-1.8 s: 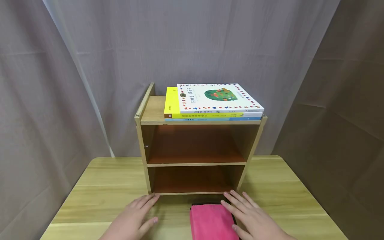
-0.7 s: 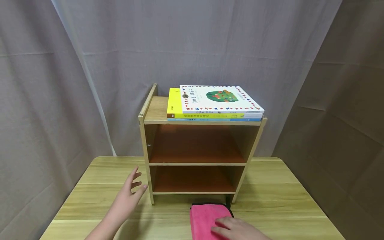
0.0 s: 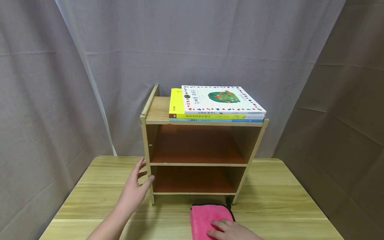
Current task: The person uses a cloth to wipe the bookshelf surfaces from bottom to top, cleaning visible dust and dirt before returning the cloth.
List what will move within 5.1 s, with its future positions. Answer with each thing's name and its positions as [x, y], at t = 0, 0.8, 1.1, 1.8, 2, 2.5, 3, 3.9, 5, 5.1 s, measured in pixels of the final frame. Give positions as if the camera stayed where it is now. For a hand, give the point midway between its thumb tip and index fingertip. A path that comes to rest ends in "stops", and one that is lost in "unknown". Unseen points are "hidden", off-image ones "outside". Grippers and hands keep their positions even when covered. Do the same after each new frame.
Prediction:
right hand: [217, 238] [209, 239] [208, 239] [211, 238] [215, 237] [219, 230] [215, 232] [208, 238] [211, 234] [211, 234]

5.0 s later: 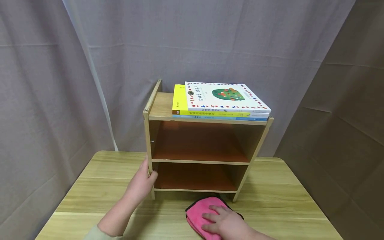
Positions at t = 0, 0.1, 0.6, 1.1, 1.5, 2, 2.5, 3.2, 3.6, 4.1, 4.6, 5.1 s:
pink cloth with black trim: [211, 217] [210, 217] [211, 215] [215, 213] [219, 212] [222, 210] [224, 210] [225, 211] [223, 210] [218, 209] [214, 206] [208, 205]
right hand: [211, 232] [211, 231] [215, 228] [220, 223] [223, 219] [226, 215] [229, 215] [231, 216] [231, 218] [223, 215] [223, 209] [218, 207]

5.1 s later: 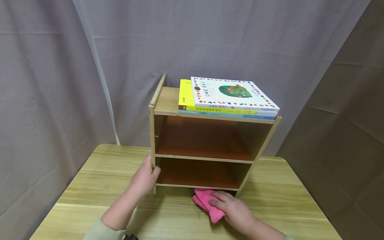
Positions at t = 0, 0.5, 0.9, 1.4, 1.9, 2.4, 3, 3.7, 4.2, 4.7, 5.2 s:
pink cloth with black trim: [210, 202] [205, 201] [202, 199] [197, 198] [192, 196] [190, 195] [187, 193] [179, 192] [174, 192] [171, 193] [169, 194]
right hand: [220, 204] [216, 202] [211, 202] [204, 199] [195, 195] [185, 194] [184, 192] [175, 189] [171, 188] [167, 191] [169, 196]

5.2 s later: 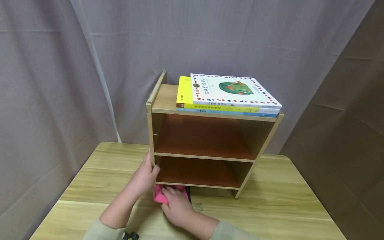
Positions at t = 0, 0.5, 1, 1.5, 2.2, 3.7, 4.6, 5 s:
pink cloth with black trim: [169, 193] [169, 196] [169, 197] [169, 198] [171, 200] [176, 203] [183, 196] [194, 194]
right hand: [169, 195] [170, 201] [173, 200] [174, 198] [181, 202] [185, 204] [192, 197] [205, 193]

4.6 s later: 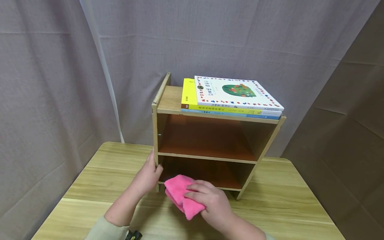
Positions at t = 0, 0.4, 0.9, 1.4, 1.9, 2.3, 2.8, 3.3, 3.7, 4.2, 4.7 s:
pink cloth with black trim: [185, 195] [197, 193] [215, 194] [229, 197] [244, 200] [259, 201] [270, 199] [272, 201] [267, 198] [260, 201] [252, 200]
right hand: [194, 196] [207, 193] [227, 195] [242, 198] [258, 203] [276, 207] [287, 205] [285, 191] [278, 190] [267, 192] [257, 196]

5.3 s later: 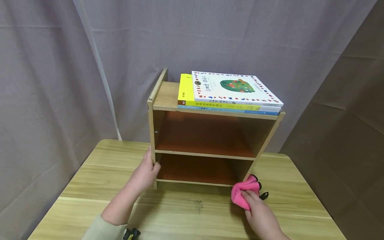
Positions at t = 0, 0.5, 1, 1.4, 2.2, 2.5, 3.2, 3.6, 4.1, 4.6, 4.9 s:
pink cloth with black trim: [245, 193] [245, 195] [244, 199] [244, 200] [247, 200] [250, 199] [266, 202] [261, 201] [250, 201] [242, 199] [234, 195]
right hand: [248, 198] [246, 200] [243, 203] [241, 203] [247, 205] [254, 203] [276, 197] [269, 194] [257, 195] [245, 195] [236, 196]

